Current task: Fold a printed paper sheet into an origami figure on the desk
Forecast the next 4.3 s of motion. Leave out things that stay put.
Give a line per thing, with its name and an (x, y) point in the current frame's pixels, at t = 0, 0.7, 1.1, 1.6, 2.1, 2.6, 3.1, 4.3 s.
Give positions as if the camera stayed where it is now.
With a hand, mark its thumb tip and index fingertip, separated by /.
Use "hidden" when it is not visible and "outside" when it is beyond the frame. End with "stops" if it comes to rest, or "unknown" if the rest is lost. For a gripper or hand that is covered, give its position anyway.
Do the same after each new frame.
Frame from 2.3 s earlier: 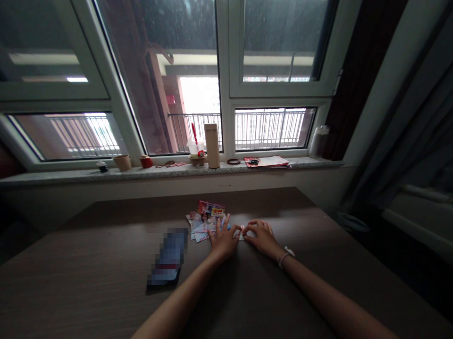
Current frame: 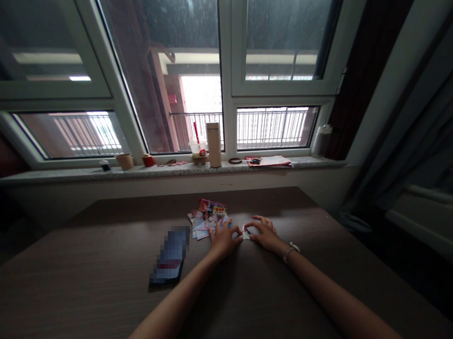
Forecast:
right hand: (251, 237)/(245, 227) (254, 238)/(247, 228) (256, 239)/(248, 231) (255, 237)/(250, 235) (249, 237)/(250, 234) stops

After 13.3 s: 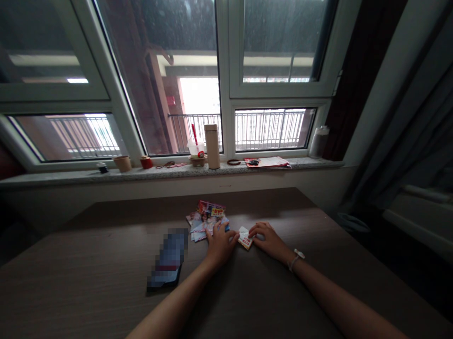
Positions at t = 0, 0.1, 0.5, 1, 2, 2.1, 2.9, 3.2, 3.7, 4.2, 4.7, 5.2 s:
right hand: (253, 239)/(249, 240) (252, 238)/(249, 240) (251, 236)/(249, 239) (253, 233)/(250, 235) (249, 239)/(248, 235) (252, 240)/(247, 234) (252, 236)/(246, 232) (251, 237)/(245, 230) (251, 238)/(245, 232) stops

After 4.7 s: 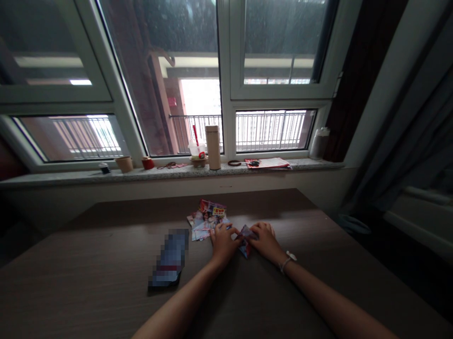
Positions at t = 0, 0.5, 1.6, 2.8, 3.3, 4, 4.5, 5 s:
left hand: (240, 237)/(239, 236) (239, 240)/(240, 236) (238, 240)/(239, 237) (247, 250)/(240, 235) (246, 250)/(240, 235) unknown

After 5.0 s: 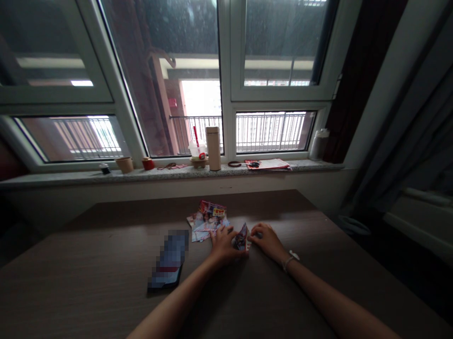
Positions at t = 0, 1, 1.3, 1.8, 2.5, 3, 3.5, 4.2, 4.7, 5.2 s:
folded printed origami paper: (242, 239) (244, 240) (245, 243) (246, 244) (248, 248) stops
left hand: (247, 255)/(240, 235) (246, 245)/(240, 235) (238, 239)/(238, 240) (240, 242)/(239, 244) stops

